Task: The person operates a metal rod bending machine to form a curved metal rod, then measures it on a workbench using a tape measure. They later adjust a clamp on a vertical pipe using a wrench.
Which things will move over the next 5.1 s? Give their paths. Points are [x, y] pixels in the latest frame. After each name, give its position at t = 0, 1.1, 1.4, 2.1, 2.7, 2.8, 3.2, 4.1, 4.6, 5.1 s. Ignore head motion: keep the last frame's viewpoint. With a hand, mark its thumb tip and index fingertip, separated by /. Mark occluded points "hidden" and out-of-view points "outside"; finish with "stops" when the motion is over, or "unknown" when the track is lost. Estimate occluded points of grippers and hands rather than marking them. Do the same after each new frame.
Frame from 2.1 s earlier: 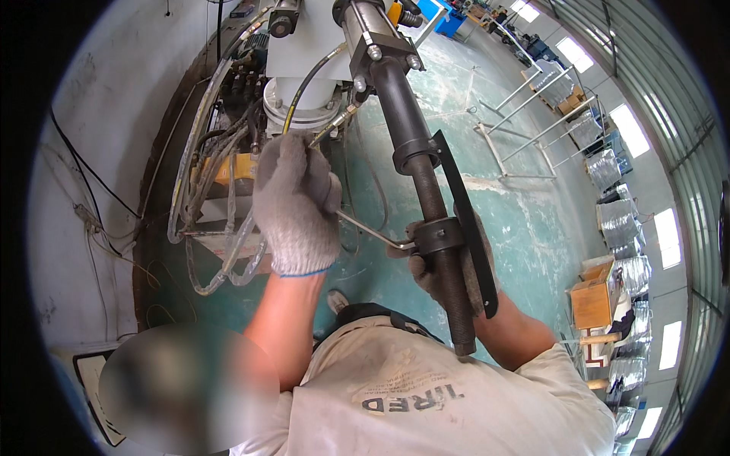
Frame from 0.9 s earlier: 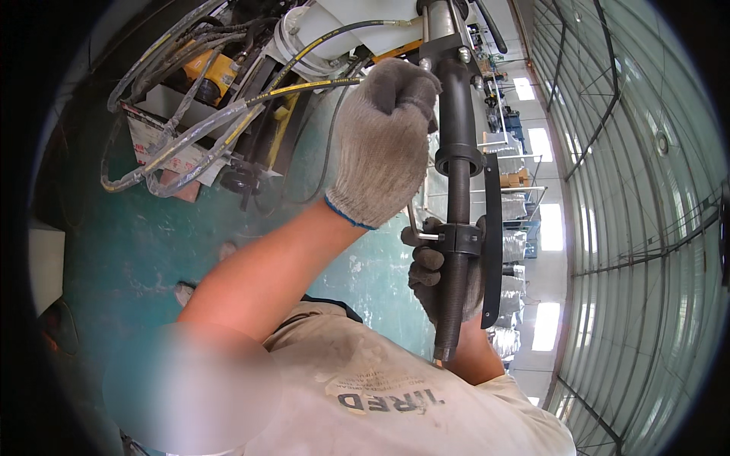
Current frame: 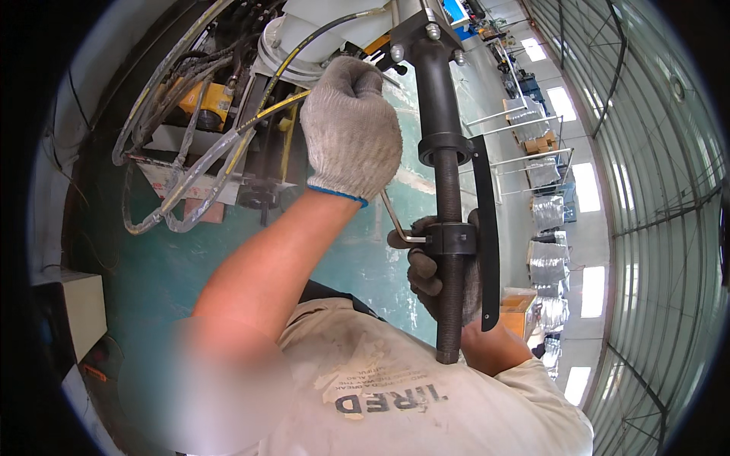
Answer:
silver L-shaped hex key: [380, 186] [368, 181] [346, 176] [347, 170] [298, 155] [290, 156] [265, 194] [343, 278] [365, 290] [361, 304]
left hand: [371, 75]/[374, 78] [388, 108]/[384, 125] [372, 103]/[356, 113] [361, 180]/[341, 174] [322, 220]/[323, 214] [320, 221]/[320, 215] [310, 213]/[308, 209] [364, 289]/[356, 276] [367, 305]/[378, 297] [373, 308]/[361, 288]
right hand: [476, 212]/[417, 217] [452, 203]/[399, 211] [439, 160]/[402, 161] [423, 166]/[392, 143] [336, 192]/[304, 177] [323, 203]/[288, 183] [345, 225]/[332, 208] [385, 240]/[380, 221] [395, 244]/[389, 228] [412, 250]/[390, 228]

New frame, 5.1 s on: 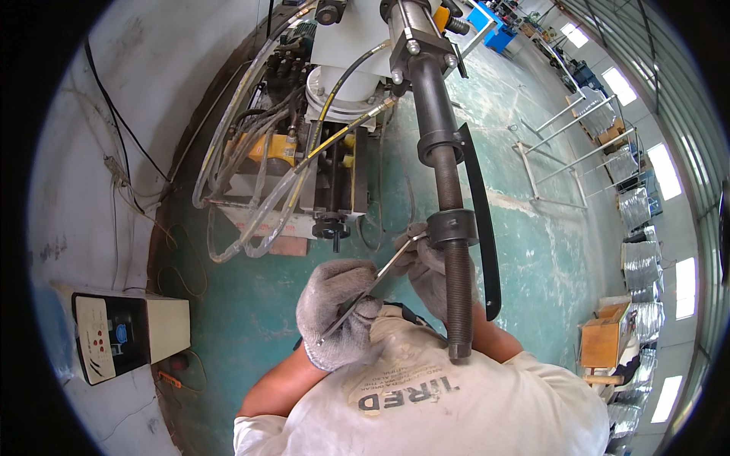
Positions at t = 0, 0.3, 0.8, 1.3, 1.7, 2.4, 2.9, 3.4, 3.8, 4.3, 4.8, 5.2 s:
silver L-shaped hex key: [367, 290] [377, 272] [373, 267] [350, 191] [351, 200] [345, 205] [350, 199] [315, 221] [305, 235] [337, 364] [339, 371] [326, 375]
black threaded stop collar: [452, 228] [452, 228] [452, 228] [452, 228] [452, 228] [437, 233] [441, 229] [446, 248] [453, 245] [458, 247] [466, 240] [466, 241]
left hand: [377, 293]/[369, 276] [366, 272]/[370, 267] [363, 267]/[363, 275] [344, 173]/[353, 159] [342, 184]/[346, 164] [361, 199]/[356, 190] [359, 185]/[370, 196] [311, 209]/[320, 196] [304, 230]/[314, 227] [337, 353]/[325, 341] [349, 358]/[340, 358] [336, 367]/[331, 360]
right hand: [429, 246]/[412, 229] [481, 257]/[412, 224] [475, 266]/[404, 238] [469, 260]/[406, 226] [468, 262]/[412, 228] [459, 224]/[403, 219] [454, 225]/[409, 218] [446, 246]/[399, 247] [449, 252]/[405, 249] [453, 264]/[408, 257] [462, 265]/[409, 252] [459, 268]/[409, 254]

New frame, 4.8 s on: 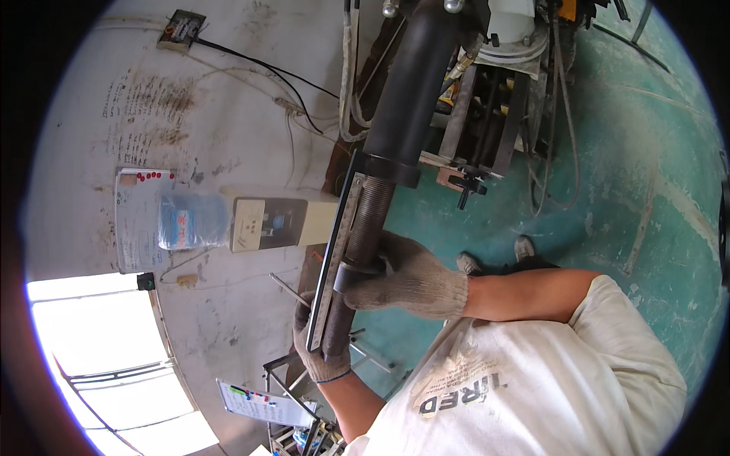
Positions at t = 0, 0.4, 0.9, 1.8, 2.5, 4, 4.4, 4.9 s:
silver L-shaped hex key: [308, 304] [307, 302] [309, 295] [412, 282] [444, 310] [399, 272] [412, 268] [428, 277]
left hand: [319, 302]/[321, 299] [317, 303]/[321, 297] [341, 304]/[338, 297] [423, 307]/[434, 289] [445, 300]/[454, 282] [344, 226]/[373, 225] [353, 234]/[376, 228] [388, 241]/[387, 206]
right hand: [348, 297]/[340, 259] [350, 297]/[343, 259] [358, 309]/[346, 256] [418, 341]/[409, 334] [448, 326]/[445, 320] [404, 275]/[408, 274] [412, 272]/[417, 269] [434, 291]/[435, 284]

